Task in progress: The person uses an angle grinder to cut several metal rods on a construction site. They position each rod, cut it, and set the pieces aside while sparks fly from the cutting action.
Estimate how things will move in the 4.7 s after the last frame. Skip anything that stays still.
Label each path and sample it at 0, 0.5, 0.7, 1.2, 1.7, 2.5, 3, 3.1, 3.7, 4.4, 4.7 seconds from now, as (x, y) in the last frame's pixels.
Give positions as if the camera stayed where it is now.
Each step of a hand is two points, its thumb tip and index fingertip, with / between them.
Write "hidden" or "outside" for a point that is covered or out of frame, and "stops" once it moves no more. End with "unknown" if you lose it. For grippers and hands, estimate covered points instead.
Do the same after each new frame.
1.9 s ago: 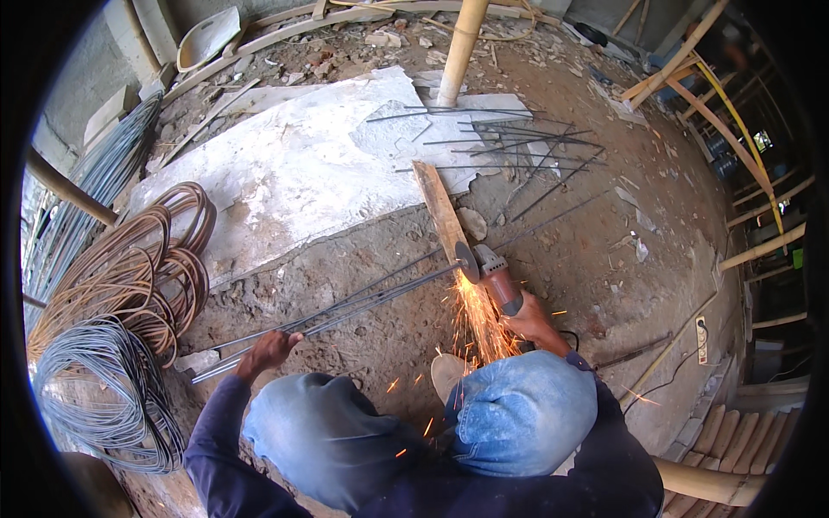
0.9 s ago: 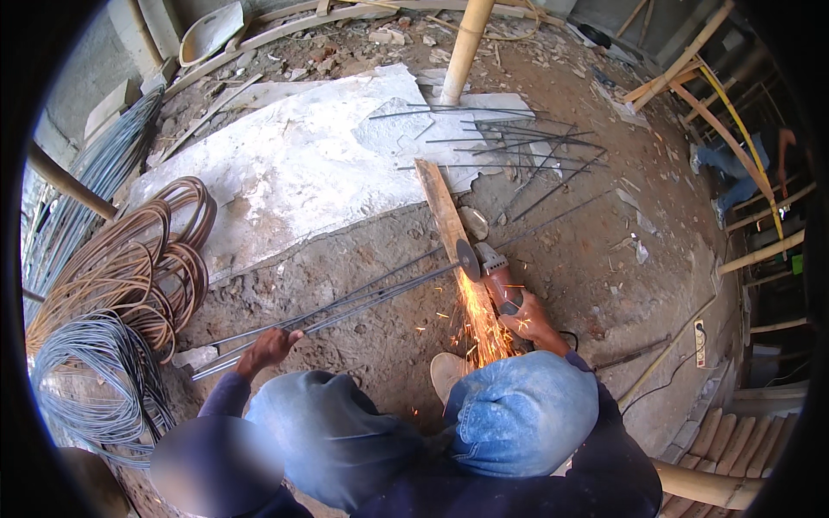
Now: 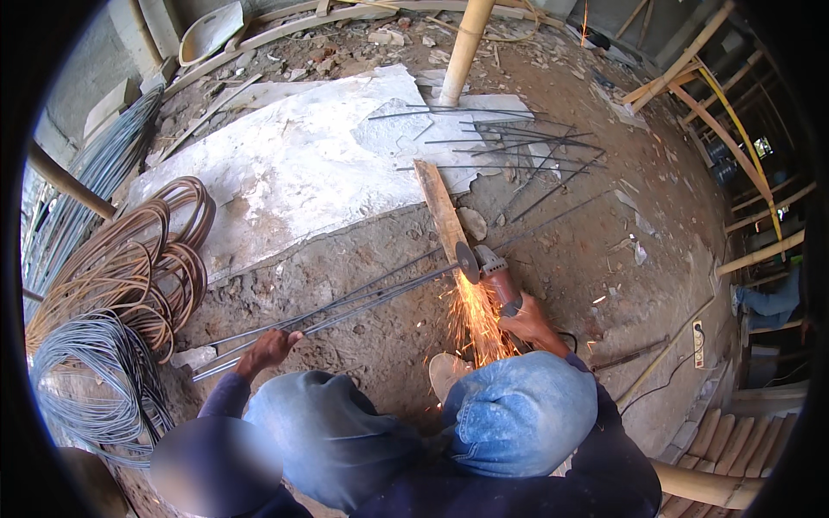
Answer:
red angle grinder: (499, 282) (498, 282) (498, 281) (499, 283) (499, 283) (504, 283) (567, 263) (579, 260) (613, 283) (604, 286) (579, 259)
bunch of thin steel rods: (347, 310) (347, 309) (348, 310) (347, 310) (349, 309) (348, 307) (401, 295) stops
left hand: (300, 336)/(282, 347) (301, 335)/(280, 348) (300, 335)/(281, 350) (301, 343)/(284, 347) (300, 342)/(284, 347) (302, 338)/(284, 345) (301, 323)/(290, 314) (312, 316)/(302, 310) (367, 289)/(357, 273) (378, 314)/(371, 300) (507, 296)/(492, 291)
right hand: (499, 322)/(510, 300) (499, 322)/(510, 299) (499, 321)/(511, 298) (501, 322)/(508, 301) (501, 321)/(508, 301) (502, 321)/(507, 311) (550, 280)/(543, 281) (563, 273)/(555, 273) (591, 296)/(585, 295) (580, 297)/(574, 297) (553, 288)/(592, 269)

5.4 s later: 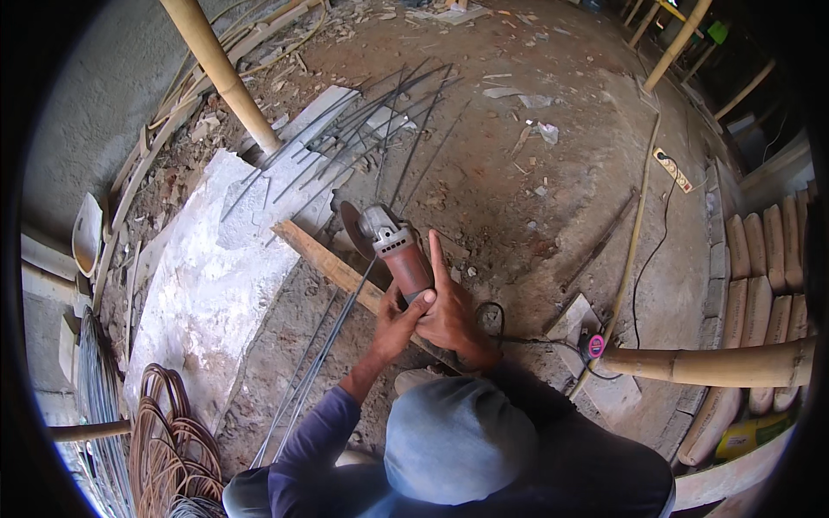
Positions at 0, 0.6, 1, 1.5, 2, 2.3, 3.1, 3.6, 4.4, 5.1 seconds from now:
red angle grinder: (403, 260) (413, 263) (487, 228) (551, 221) (490, 231) (467, 252) (504, 239) (587, 229) (620, 233) (609, 227)
bunch of thin steel rods: (319, 360) (319, 360) (319, 360) (319, 360) (319, 360) (319, 360) (319, 360) (319, 360) (319, 360) (293, 378)
rusty metal bar: (600, 242) (600, 242) (600, 242) (600, 242) (600, 242) (602, 244) (638, 236) (638, 236) hidden hidden
left hand: (432, 292)/(422, 270) (436, 287)/(423, 277) (412, 301)/(406, 283) (505, 264)/(493, 258) (494, 270)/(474, 267) (473, 290)/(457, 283) (510, 282)/(484, 272) (532, 301)/(531, 248) (319, 394)/(305, 382) (304, 390)/(298, 400)
right hand: (409, 309)/(440, 234) (406, 305)/(439, 246) (469, 267)/(471, 250) (526, 257)/(524, 244) (501, 256)/(494, 259) (572, 254)/(598, 254) (533, 269)/(533, 270) (572, 244)/(568, 249) (609, 239)/(617, 253) (413, 226)/(406, 199)

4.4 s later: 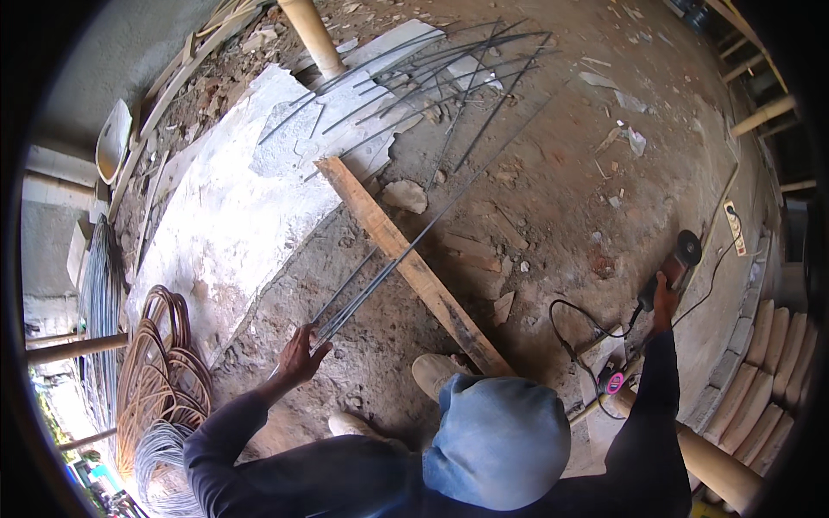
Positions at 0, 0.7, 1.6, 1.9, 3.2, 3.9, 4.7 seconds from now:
bunch of thin steel rods: (326, 333) (315, 333) (84, 204) (178, 229) (210, 195) (277, 193) (320, 213)
single thin steel rod: hidden hidden hidden (210, 193) (506, 245) (738, 338) (565, 503)
left hand: (329, 346)/(316, 330) (314, 341)/(305, 349) (87, 221)/(114, 239) unknown
right hand: (659, 272)/(661, 287) (479, 197)/(479, 165) outside/(308, 13) unknown

